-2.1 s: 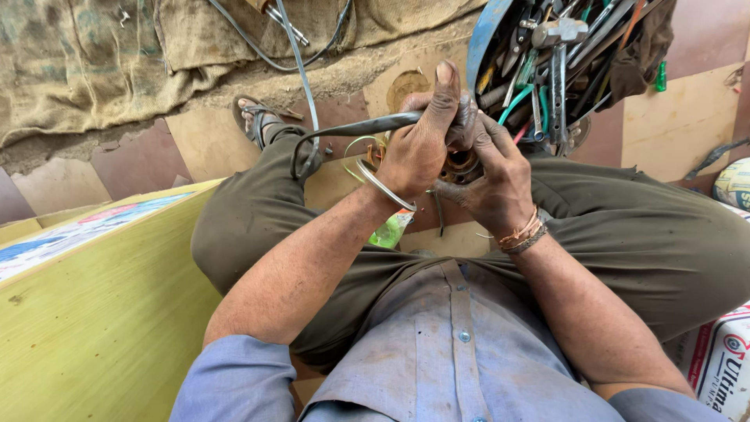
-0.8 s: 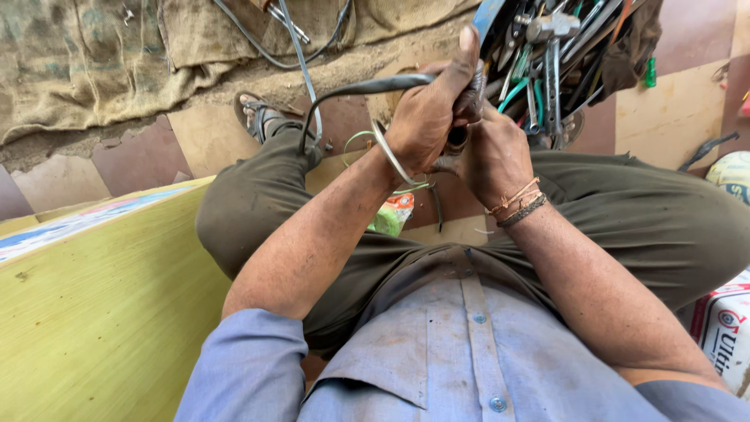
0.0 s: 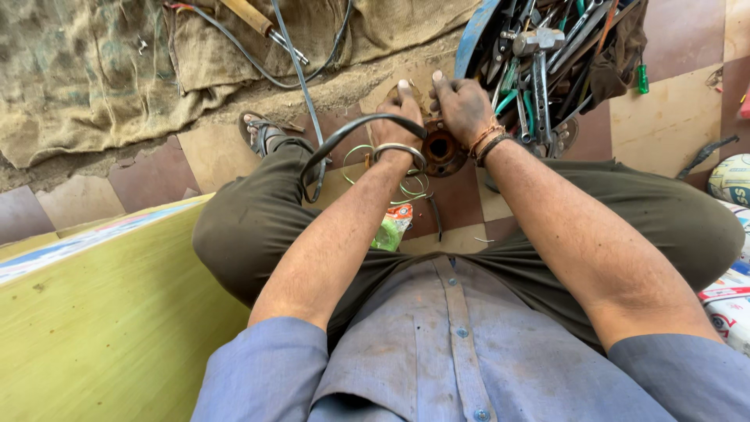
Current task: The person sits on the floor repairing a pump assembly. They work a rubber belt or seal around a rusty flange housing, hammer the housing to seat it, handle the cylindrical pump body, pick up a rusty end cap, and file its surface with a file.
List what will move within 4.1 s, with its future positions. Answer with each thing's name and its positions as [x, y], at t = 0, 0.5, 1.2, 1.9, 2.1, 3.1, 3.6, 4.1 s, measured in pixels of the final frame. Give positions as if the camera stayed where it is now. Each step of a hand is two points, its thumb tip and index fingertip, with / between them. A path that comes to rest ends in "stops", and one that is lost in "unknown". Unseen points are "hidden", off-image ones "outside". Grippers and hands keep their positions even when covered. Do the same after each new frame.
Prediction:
steel-handled club hammer: [540, 70] [540, 70] [540, 70] [540, 70] [540, 70] [540, 70] [540, 70] [557, 62]
left hand: [405, 80]/[408, 107] [411, 75]/[412, 101] [375, 132]/[402, 123] [382, 124]/[406, 114] [383, 131]/[404, 120] [395, 137]/[407, 144] [462, 184]/[454, 194] [563, 114]/[537, 120]
right hand: [434, 71]/[433, 96] [441, 45]/[429, 80] [449, 28]/[422, 74] [444, 46]/[429, 79] [497, 57]/[465, 78] [498, 102]/[483, 80] outside/[695, 12] outside

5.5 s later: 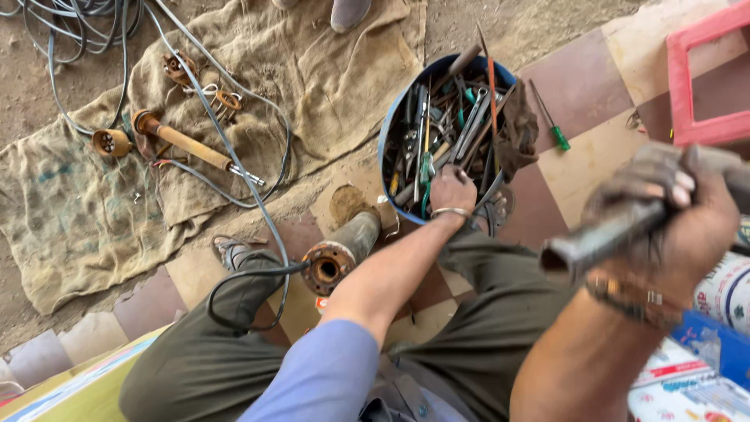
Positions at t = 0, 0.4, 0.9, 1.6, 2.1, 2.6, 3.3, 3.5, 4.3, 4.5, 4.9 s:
steel-handled club hammer: [662, 199] [657, 215] [647, 226] [658, 221] [612, 233] [597, 202] [441, 390] [457, 400] [369, 335] [349, 329] [366, 323]
round steel punch rod: hidden hidden hidden hidden hidden [348, 285] [321, 255] [337, 268] [358, 269] [351, 280] [364, 265]
left hand: [464, 165]/[460, 163] [456, 103]/[455, 82] [452, 117]/[448, 111] [484, 140]/[475, 145] [493, 154]/[478, 164] [375, 258]/[389, 271] [345, 253]/[349, 269] [362, 283]/[363, 273] [386, 292]/[379, 276] [372, 298]/[374, 272] [385, 287]/[381, 270]
right hand: [691, 153]/[689, 191] [671, 195]/[639, 197] [664, 203]/[631, 206] [673, 210]/[637, 209] [631, 193]/[621, 207] [607, 161]/[612, 179] [441, 381]/[420, 390] [438, 390]/[442, 392] [345, 407]/[371, 384] [332, 404]/[351, 375] [344, 397]/[370, 369]

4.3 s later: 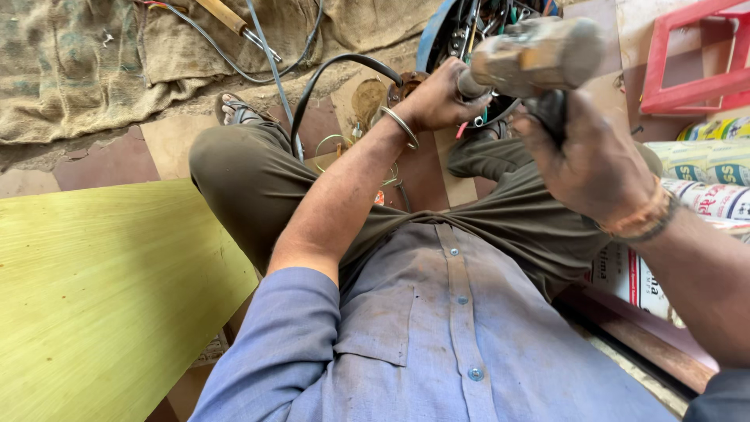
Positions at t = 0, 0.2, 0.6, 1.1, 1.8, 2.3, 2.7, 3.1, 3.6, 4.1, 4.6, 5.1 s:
steel-handled club hammer: [543, 76] [522, 73] [537, 71] [515, 79] [517, 100] [501, 52] [513, 44] [516, 37] [462, 63] [586, 38] [626, 9] [518, 44]
round steel punch rod: [466, 84] [466, 86] [468, 87] [463, 86] [403, 65] [431, 67] [431, 72] [428, 68] [422, 69] [439, 32] [472, 46] [469, 51]
left hand: [490, 107]/[483, 95] [484, 103]/[494, 78] [483, 109]/[481, 94] [481, 108]/[487, 93] [442, 68]/[429, 85] [451, 88]/[435, 91] [450, 91]/[438, 88] [450, 82]/[435, 69] [447, 88]/[448, 71] [474, 40]/[467, 46] [488, 65]/[474, 71] [495, 70]/[491, 57]
right hand: [519, 126]/[544, 109] [512, 119]/[534, 96] [518, 119]/[545, 98] [507, 125]/[533, 101] [504, 141]/[510, 126] [488, 110]/[500, 96] [483, 91]/[504, 73] [466, 86]/[493, 89] [467, 107]/[494, 85] [558, 80]/[571, 92] [571, 37]/[586, 48] [508, 76]/[536, 66]

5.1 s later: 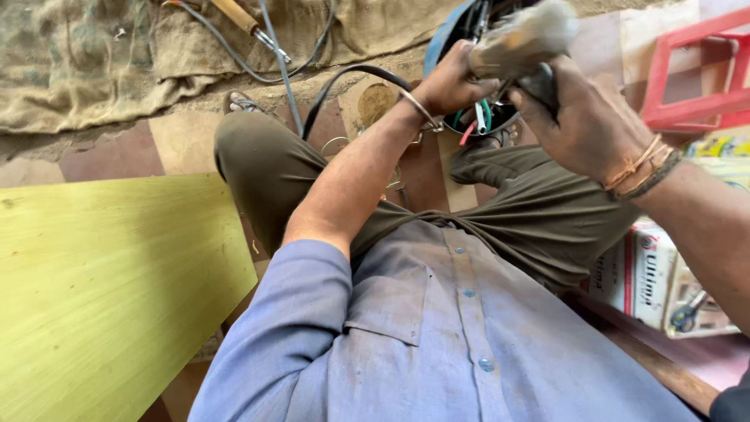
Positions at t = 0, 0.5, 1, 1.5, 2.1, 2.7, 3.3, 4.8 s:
steel-handled club hammer: [527, 61] [588, 53] [576, 90] [524, 92] [579, 110] [558, 114] [532, 73] [533, 119]
round steel punch rod: [478, 63] [470, 53] [468, 82] [467, 95] [427, 58] [435, 35] [441, 43] [429, 155]
left hand: [502, 83]/[499, 70] [502, 67]/[491, 67] [485, 100]/[476, 104] [488, 110]/[480, 106] [466, 66]/[458, 75] [468, 25]/[452, 55] [470, 39]/[463, 49] [436, 155]/[418, 165]
right hand: [517, 90]/[544, 82] [565, 97]/[591, 92] [552, 133]/[564, 129] [513, 129]/[550, 116] [558, 147]/[565, 151] [533, 148]/[544, 160] [509, 115]/[523, 111] [518, 109]/[519, 113]

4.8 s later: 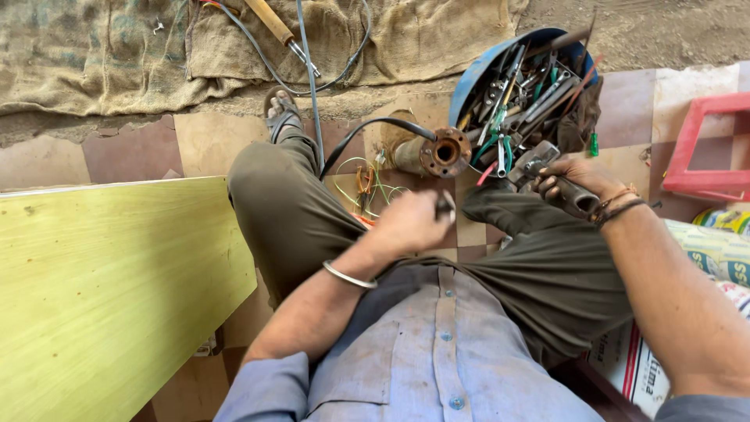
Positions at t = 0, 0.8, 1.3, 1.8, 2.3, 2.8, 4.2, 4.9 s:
steel-handled club hammer: [553, 178] [520, 121] stops
left hand: [451, 209]/[432, 214] [436, 228]/[433, 227] [452, 242]/[454, 235] [437, 226]/[412, 205] [393, 127]/[391, 127] [436, 161]/[418, 163] [421, 157]/[419, 159] [434, 145]/[420, 150]
right hand: [539, 167]/[540, 172] [493, 208]/[501, 213] [509, 255]/[515, 238] [534, 182]/[543, 180] [524, 114]/[530, 103] [468, 165]/[471, 149] [455, 136]/[453, 126] [460, 130]/[463, 109]

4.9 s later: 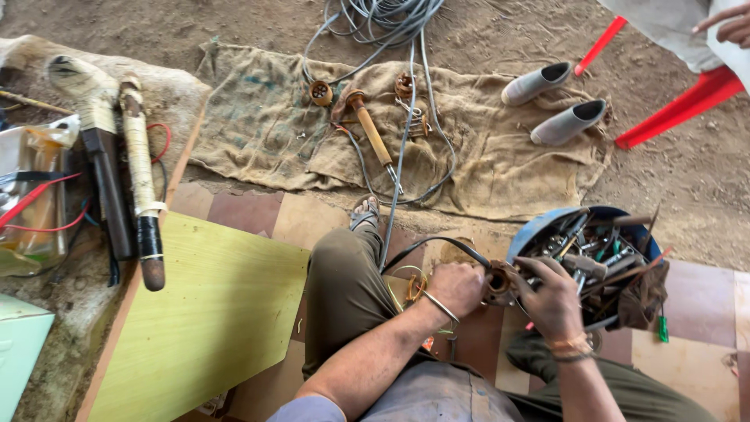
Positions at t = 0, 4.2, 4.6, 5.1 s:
cylindrical pump body with rusty flange and black cable: [492, 279] [465, 220] [485, 271] [516, 299]
rusty end cap with bolts: [405, 87] [415, 148] [442, 157] [483, 242]
left hand: [488, 280]/[474, 281] [400, 142]/[403, 132] [414, 145]/[420, 128] [479, 272]/[487, 249]

